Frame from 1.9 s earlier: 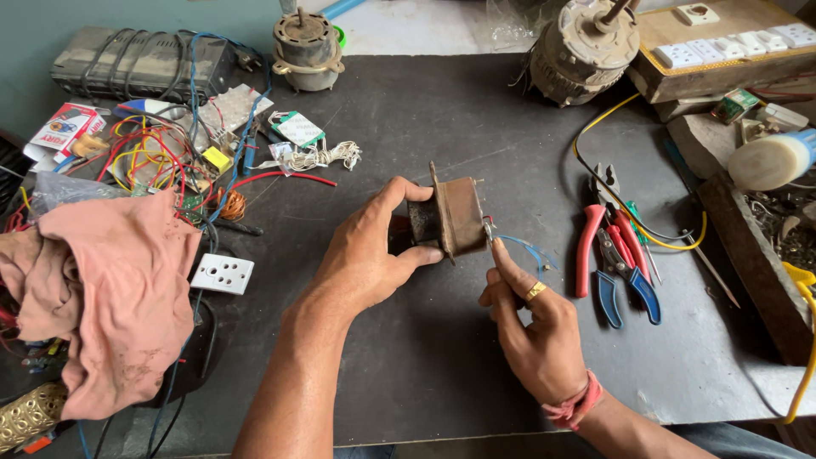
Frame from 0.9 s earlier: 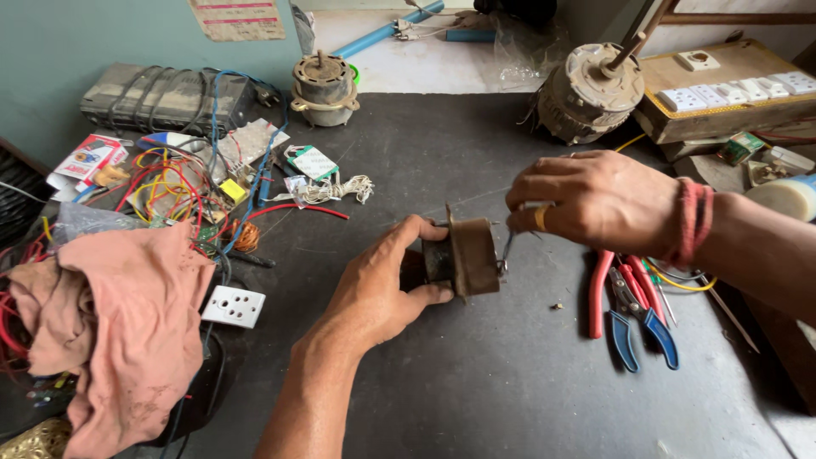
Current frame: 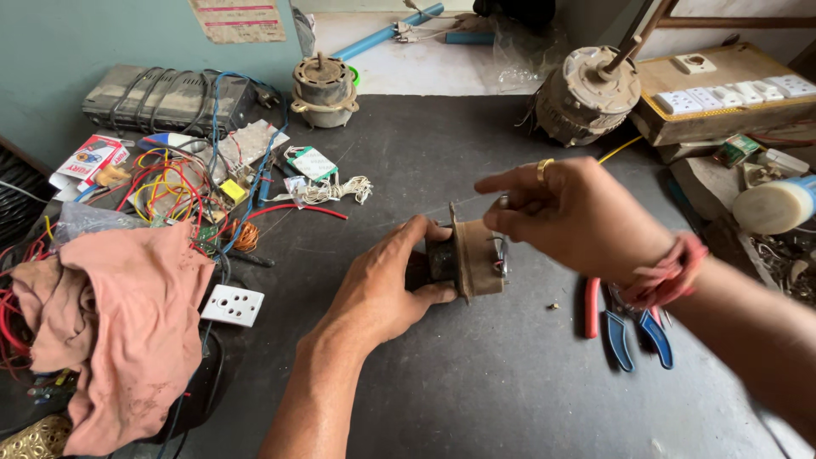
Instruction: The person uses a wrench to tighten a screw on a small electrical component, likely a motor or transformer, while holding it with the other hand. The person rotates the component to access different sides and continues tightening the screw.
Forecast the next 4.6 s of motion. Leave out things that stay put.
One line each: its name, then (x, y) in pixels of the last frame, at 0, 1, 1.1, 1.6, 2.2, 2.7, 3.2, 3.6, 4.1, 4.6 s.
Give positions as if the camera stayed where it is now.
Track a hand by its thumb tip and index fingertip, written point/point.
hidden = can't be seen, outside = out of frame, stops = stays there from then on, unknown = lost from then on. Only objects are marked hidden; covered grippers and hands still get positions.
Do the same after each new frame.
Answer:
small silver open-ended wrench: (501, 240) (550, 267) (555, 270) (552, 273) (553, 278) (553, 283) (557, 272) stops
right hand: (489, 222)/(475, 194) (552, 275)/(539, 265) (524, 268)/(516, 250) (508, 265)/(508, 266) (512, 282)/(509, 265) (509, 279)/(506, 260) (506, 279)/(509, 264) (508, 272)/(513, 277) (503, 275)/(510, 275) (508, 274)/(506, 271)

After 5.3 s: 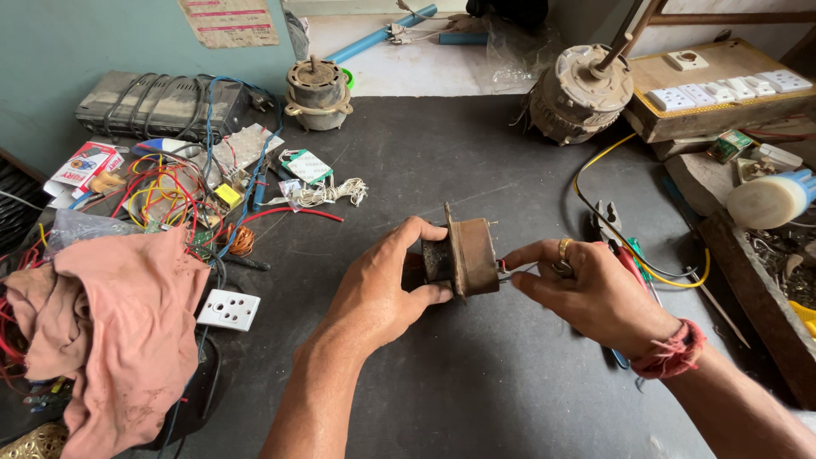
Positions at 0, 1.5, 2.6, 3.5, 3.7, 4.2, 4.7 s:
small silver open-ended wrench: (558, 268) hidden hidden hidden hidden (613, 231) (546, 245)
right hand: (508, 277)/(502, 275) (505, 277)/(509, 264) (515, 283)/(505, 265) (516, 279)/(506, 263) (516, 274)/(511, 250) (605, 187)/(565, 185) (565, 221)/(543, 202)

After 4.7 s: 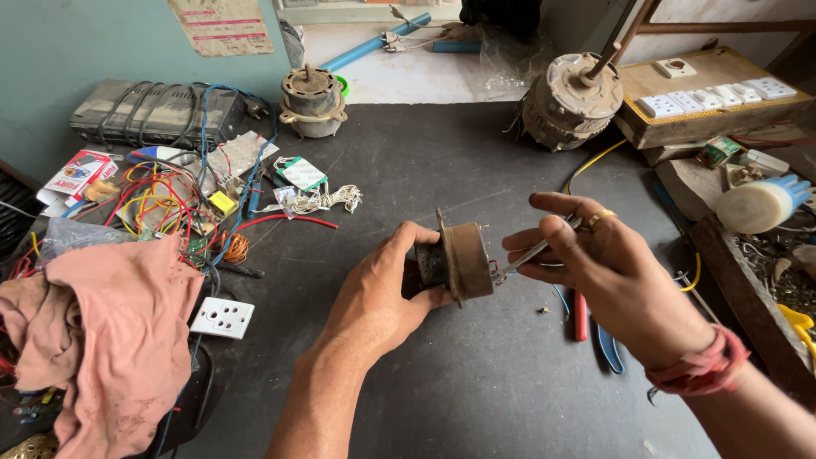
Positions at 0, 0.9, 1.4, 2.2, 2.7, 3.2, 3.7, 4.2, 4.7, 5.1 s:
small silver open-ended wrench: (535, 249) (523, 251) (512, 252) (514, 251) (516, 250) (513, 247) (511, 241) (500, 233) (526, 283) (527, 248)
right hand: (554, 225)/(532, 206) (528, 239)/(531, 196) (511, 252)/(506, 216) (502, 260)/(499, 237) (503, 256)/(497, 234) (505, 249)/(496, 228) (500, 241)/(493, 228) (488, 226)/(481, 237) (519, 303)/(511, 279) (533, 252)/(522, 240)

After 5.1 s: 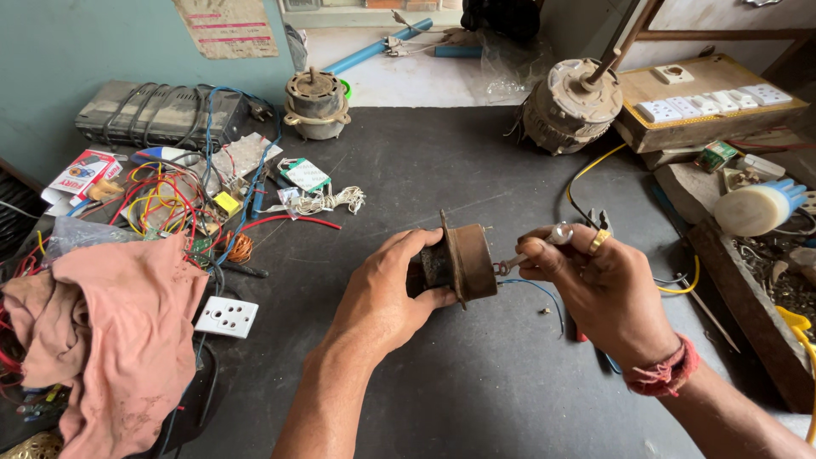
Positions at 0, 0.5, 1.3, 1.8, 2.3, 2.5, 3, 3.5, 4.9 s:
small silver open-ended wrench: (529, 251) (505, 238) (492, 238) (508, 302) (512, 301) (519, 293) (536, 240) (574, 219) (566, 263)
right hand: (535, 256)/(524, 244) (491, 233)/(508, 246) (469, 225)/(500, 243) (517, 321)/(509, 303) (526, 350)/(502, 321) (527, 319)/(514, 314) (577, 242)/(567, 233) (591, 245)/(562, 225) (515, 282)/(512, 273)

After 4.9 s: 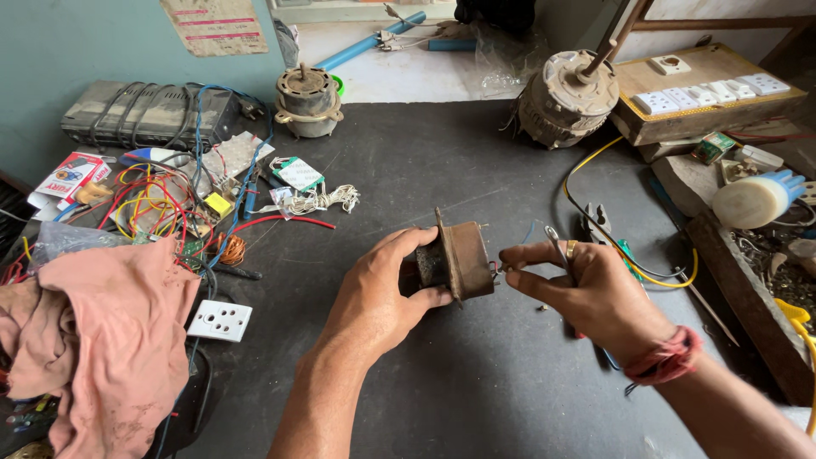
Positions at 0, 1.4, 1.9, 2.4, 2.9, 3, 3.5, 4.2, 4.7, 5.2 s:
small rusty brown motor with blue wires: (455, 261) (454, 259) (451, 257) (457, 284) (444, 270) (451, 273) (439, 265) (458, 270) (466, 268) (463, 274)
small silver open-ended wrench: (561, 258) (545, 276) (536, 281) (542, 271) (549, 262) (551, 260) (559, 250) (526, 259) (518, 245) (505, 244)
left hand: (448, 295)/(433, 228) (446, 295)/(413, 232) (444, 289)/(411, 229) (441, 320)/(413, 243) (431, 315)/(418, 227) (422, 308)/(424, 237) (446, 317)/(411, 241) (457, 317)/(439, 233) (457, 312)/(448, 235) (456, 310)/(448, 234)
right hand: (510, 278)/(507, 269) (502, 278)/(507, 272) (493, 280)/(505, 268) (513, 275)/(524, 301) (518, 265)/(520, 284) (547, 233)/(516, 259) (549, 256)/(538, 253) (514, 248)/(520, 257) (502, 234)/(514, 245) (491, 243)/(487, 237)

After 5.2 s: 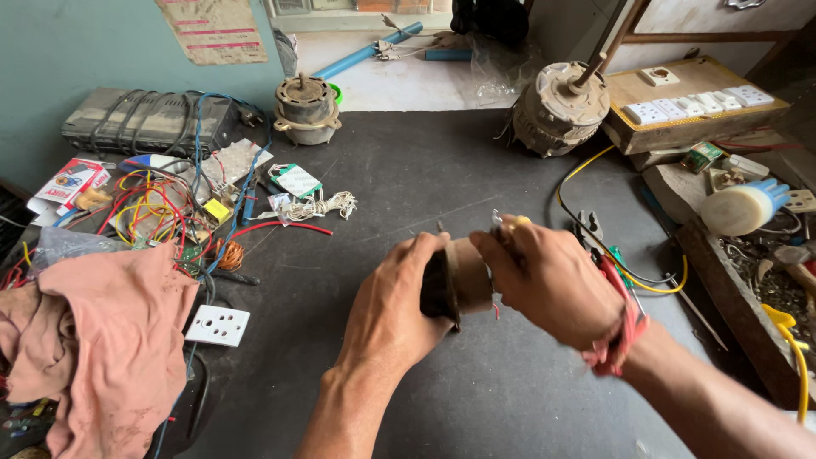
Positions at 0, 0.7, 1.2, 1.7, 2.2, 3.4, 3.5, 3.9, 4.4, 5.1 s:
small silver open-ended wrench: (496, 249) (508, 305) (501, 310) (486, 263) (523, 367) (512, 363) stops
left hand: (449, 313)/(442, 238) (451, 315)/(428, 239) (443, 316)/(428, 240) (444, 316)/(431, 242) (445, 313)/(425, 233) (434, 318)/(433, 228) (435, 320)/(432, 227) (435, 317)/(435, 230) (431, 318)/(423, 238) (424, 318)/(416, 241)
right hand: (483, 247)/(479, 241) (529, 333)/(509, 306) (523, 320)/(502, 331) (521, 256)/(489, 252) (533, 372)/(533, 366) (486, 291)/(482, 277) (487, 286)/(482, 275) (490, 282)/(484, 274) (487, 293)/(483, 282) (491, 288)/(484, 275)

